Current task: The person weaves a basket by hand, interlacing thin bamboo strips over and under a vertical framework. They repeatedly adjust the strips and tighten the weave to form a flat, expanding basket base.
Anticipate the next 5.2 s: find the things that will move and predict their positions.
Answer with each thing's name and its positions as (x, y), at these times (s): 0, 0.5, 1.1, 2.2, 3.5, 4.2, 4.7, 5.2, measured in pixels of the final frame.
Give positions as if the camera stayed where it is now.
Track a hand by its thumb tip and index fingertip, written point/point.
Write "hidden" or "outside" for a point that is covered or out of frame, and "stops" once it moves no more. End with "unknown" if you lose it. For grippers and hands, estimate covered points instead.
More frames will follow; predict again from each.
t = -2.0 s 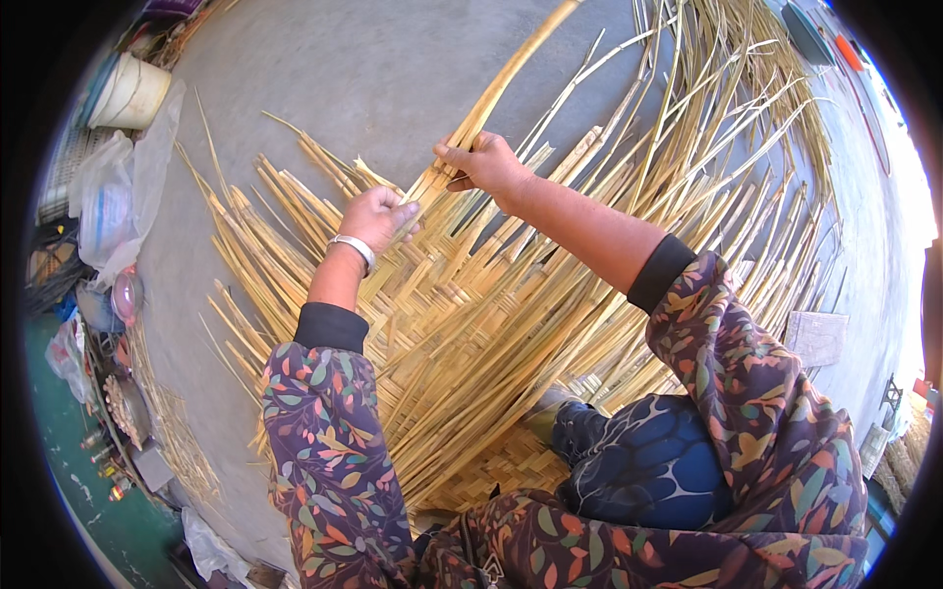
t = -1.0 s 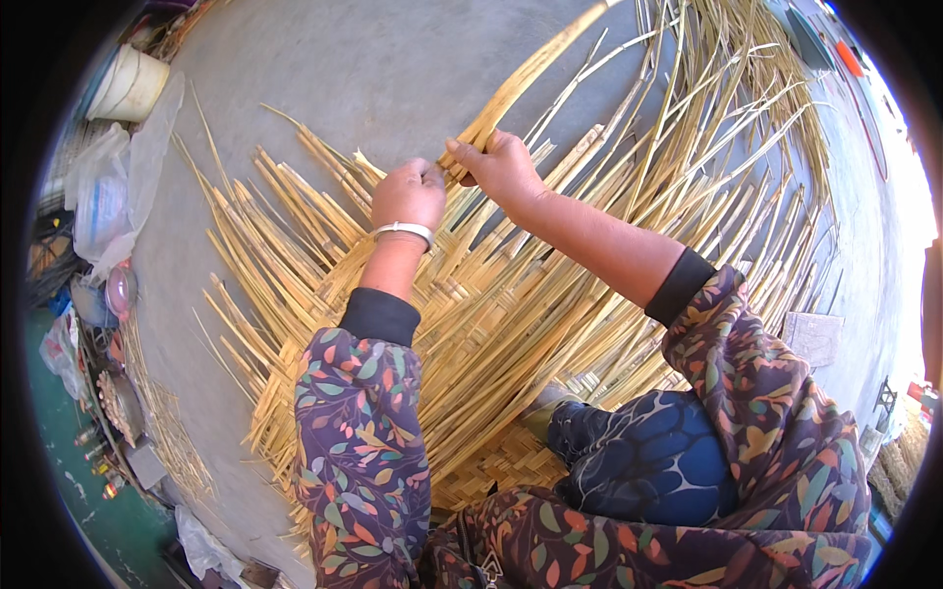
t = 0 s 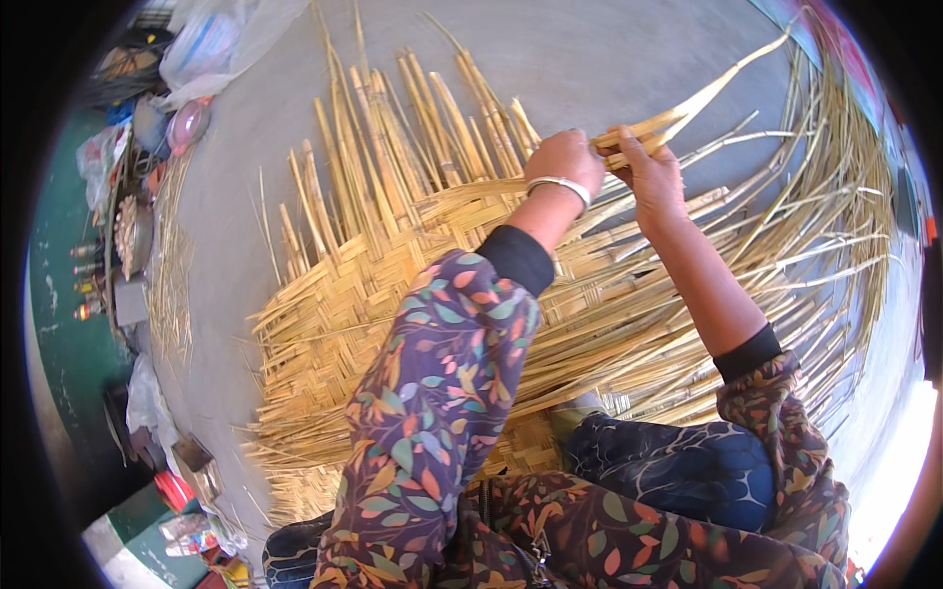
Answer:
long tapered bamboo strip: (698, 102) (700, 91) (719, 114) (741, 151) (724, 179) stops
wide flat bamboo strip: (486, 194) (464, 193) (480, 192) (532, 112) (428, 151) (425, 153) (473, 137) (491, 141)
left hand: (593, 148)/(581, 155) (583, 140)/(578, 148) (591, 152)/(577, 150) (573, 108)/(561, 117) (438, 170)/(427, 180) (439, 167)/(421, 189) (460, 177)/(453, 180) (455, 174)/(451, 167)
right hand: (624, 130)/(613, 134) (619, 112)/(602, 117) (639, 116)/(625, 121) (643, 120)/(612, 124) (461, 170)/(477, 161) (466, 171)/(471, 165) (459, 167)/(456, 156) (516, 120)/(509, 109)

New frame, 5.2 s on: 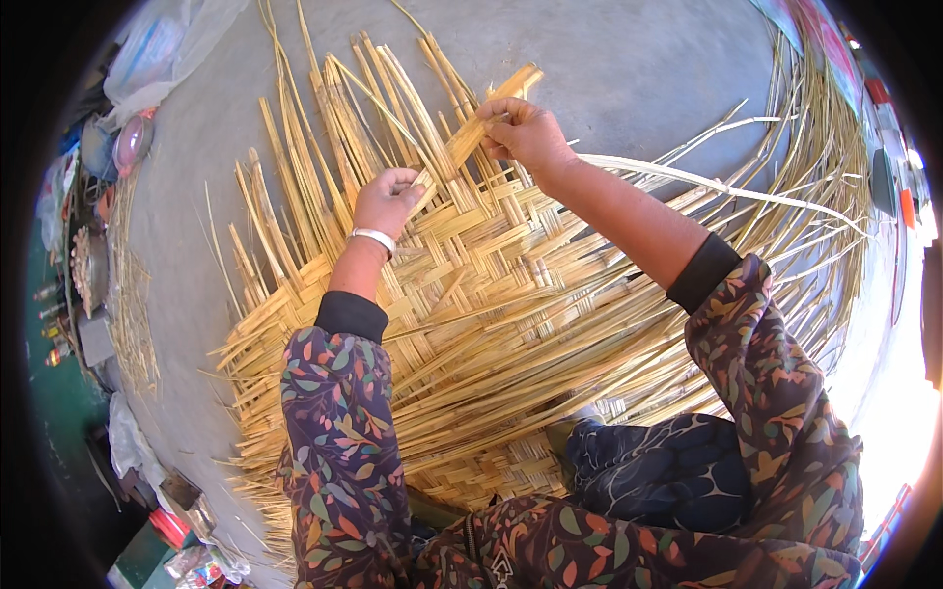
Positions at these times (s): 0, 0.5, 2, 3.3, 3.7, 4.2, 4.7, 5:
long tapered bamboo strip: (710, 183) (710, 183) (710, 183) (710, 183) (715, 154) (764, 128) (840, 546) outside
wide flat bamboo strip: (457, 152) (484, 166) (483, 176) stops
left hand: (420, 187)/(414, 179) (422, 231)/(413, 203) (476, 149)/(459, 160) (480, 203)/(456, 172) (477, 199)/(449, 165) (566, 264)/(549, 235) (403, 29)/(605, 36) unknown
right hand: (485, 129)/(477, 118) (514, 163)/(504, 154) (491, 151)/(491, 147) (569, 120)/(570, 103) (659, 129)/(658, 113) outside unknown

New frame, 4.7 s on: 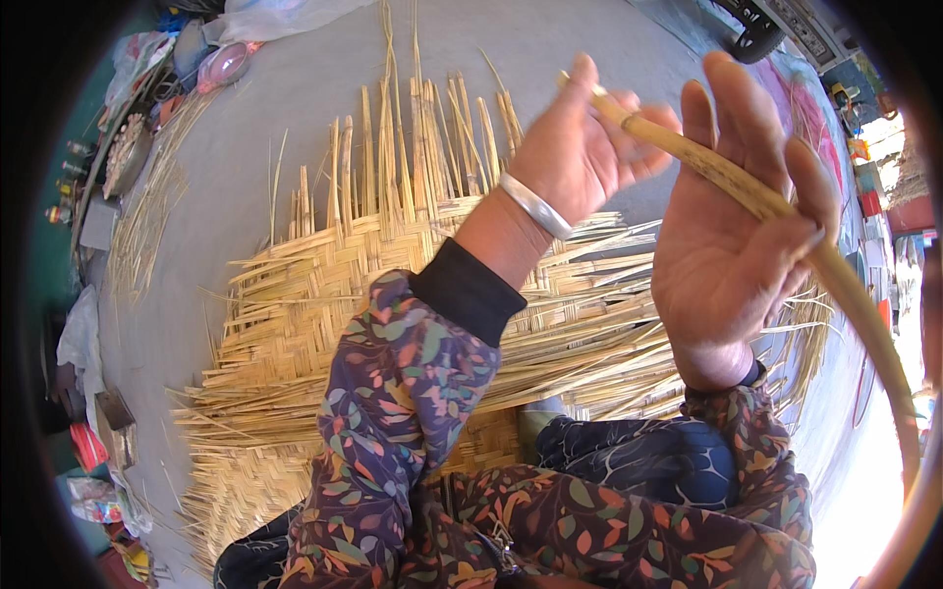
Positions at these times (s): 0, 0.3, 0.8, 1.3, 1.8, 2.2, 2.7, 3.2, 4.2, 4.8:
long tapered bamboo strip: (796, 228) (624, 109) (474, 217) (512, 244) (536, 255) (563, 273) (646, 276) (628, 269) (589, 268) (576, 272)
left hand: (567, 56)/(636, 89) (256, 2)/outside (348, 271)/(367, 288) (454, 259)/(451, 261) (482, 269)/(474, 265) (513, 281)/(506, 279) (563, 299)/(567, 297) (551, 295)/(543, 291) (533, 291)/(516, 278) (532, 292)/(517, 284)
right hand: (810, 216)/(807, 115) (746, 166)/(698, 102) (537, 202)/(517, 206) (543, 214)/(523, 214) (543, 219)/(535, 226) (540, 245)/(529, 247) (591, 251)/(566, 243) (578, 252)/(560, 247) (554, 252)/(552, 261) (549, 258)/(545, 266)

